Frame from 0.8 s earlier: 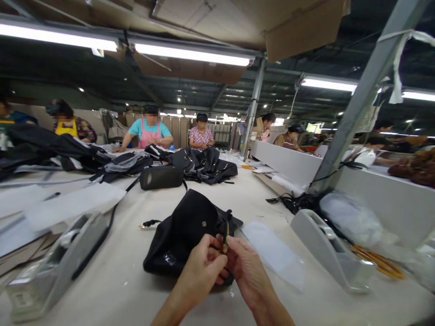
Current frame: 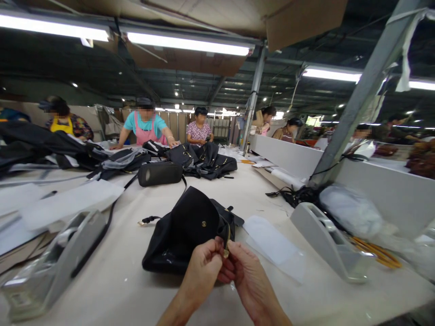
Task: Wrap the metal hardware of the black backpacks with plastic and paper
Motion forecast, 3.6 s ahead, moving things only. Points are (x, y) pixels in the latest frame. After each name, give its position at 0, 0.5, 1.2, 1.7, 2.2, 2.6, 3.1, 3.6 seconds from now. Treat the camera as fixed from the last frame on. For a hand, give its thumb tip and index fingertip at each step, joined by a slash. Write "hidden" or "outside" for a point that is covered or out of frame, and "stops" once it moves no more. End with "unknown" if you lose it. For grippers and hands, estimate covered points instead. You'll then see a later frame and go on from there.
left hand: (233, 252)/(228, 259) (233, 262)/(229, 270) (232, 262)/(226, 273) (230, 261)/(227, 274) (231, 261)/(230, 276) (227, 259)/(229, 276) (222, 266)/(227, 277) (223, 269)/(229, 272)
right hand: (229, 242)/(227, 251) (228, 244)/(222, 250) (229, 250)/(229, 267) (230, 249)/(228, 263) (231, 252)/(229, 266) (231, 249)/(227, 261) (230, 251)/(231, 265) (232, 249)/(232, 263)

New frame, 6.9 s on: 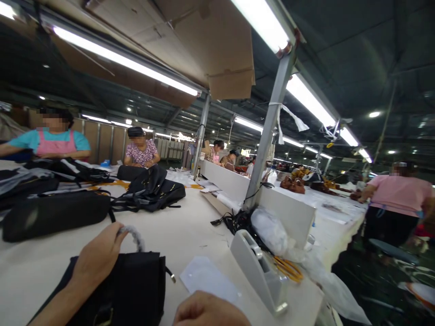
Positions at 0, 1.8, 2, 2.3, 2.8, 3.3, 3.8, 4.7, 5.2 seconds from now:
black backpack: (116, 294) outside outside outside outside outside outside outside outside
left hand: (127, 230)/(125, 236) (82, 259)/(97, 249) (65, 254)/(91, 248) (104, 228)/(107, 237) (104, 324)/(127, 322) outside/(109, 310) (105, 311)/(109, 319) outside outside
right hand: (183, 317)/(183, 325) (63, 294)/(77, 314) (52, 283)/(77, 296) (65, 281)/(88, 268) outside/(106, 322) outside/(109, 305) outside outside outside

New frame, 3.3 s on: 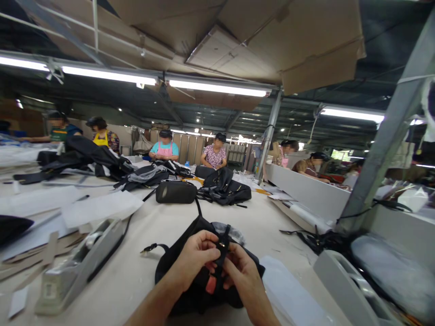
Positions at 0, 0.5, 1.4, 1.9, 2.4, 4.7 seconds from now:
black backpack: (200, 272) (202, 272) (205, 274) (204, 271) (202, 268) (208, 267)
left hand: (221, 254)/(221, 246) (220, 245)/(221, 251) (221, 259)/(218, 258) (219, 258)/(218, 260) (222, 260)/(216, 263) (221, 253)/(219, 257)
right hand: (219, 253)/(217, 246) (218, 262)/(220, 261) (220, 261)/(227, 259) (225, 266)/(230, 267) (221, 270)/(224, 266) unknown

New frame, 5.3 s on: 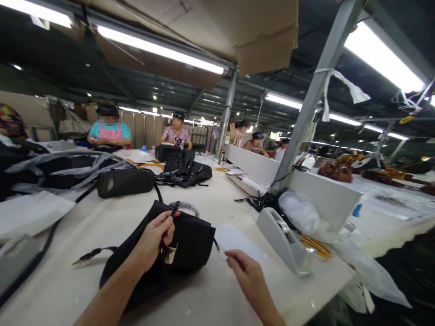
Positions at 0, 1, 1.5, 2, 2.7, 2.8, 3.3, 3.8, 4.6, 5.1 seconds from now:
black backpack: (163, 254) (157, 256) (157, 256) (151, 263) (140, 269) (139, 269) (138, 275) (142, 277) (131, 274) (133, 269)
translucent white wrapping paper sheet: (241, 244) (240, 240) (242, 256) (177, 289) (177, 262) (174, 263) (160, 276) (164, 270) (165, 267) (166, 266)
left hand: (177, 216)/(178, 216) (178, 228)/(176, 234) (178, 226)/(178, 228) (179, 221)/(172, 222) (171, 240)/(165, 238) (172, 243)/(166, 242) (157, 236)/(167, 253) (156, 215)/(156, 237) (162, 271)/(156, 283) (154, 289)/(163, 282)
right hand: (226, 262)/(221, 260) (237, 253)/(230, 259) (254, 243)/(248, 242) (186, 284)/(184, 271) (185, 220)/(171, 227) (181, 222)/(170, 226) (168, 239)/(175, 231) (169, 243)/(178, 223) (170, 230)/(179, 216) (170, 228)/(181, 216)

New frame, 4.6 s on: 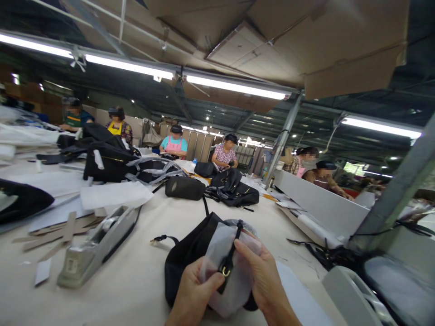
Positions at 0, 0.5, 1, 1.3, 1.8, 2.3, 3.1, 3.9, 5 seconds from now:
black backpack: (200, 263) (202, 258) (201, 262) (202, 260) (206, 264) (210, 260) (212, 266) (208, 264) (209, 260)
translucent white wrapping paper sheet: (229, 270) (230, 269) (231, 275) (235, 277) (241, 284) (242, 281) (264, 266) (259, 259) (259, 260)
left hand: (226, 273)/(218, 281) (222, 284)/(225, 283) unknown
right hand: (235, 239)/(237, 229) (234, 237)/(239, 230) (235, 237)/(234, 230) (255, 229)/(236, 233) (235, 239)/(236, 237) (244, 239)/(239, 233) unknown

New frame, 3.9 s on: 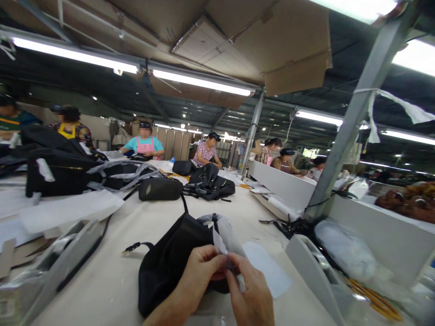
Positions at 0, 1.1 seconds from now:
left hand: (233, 256)/(231, 262) (227, 245)/(224, 249)

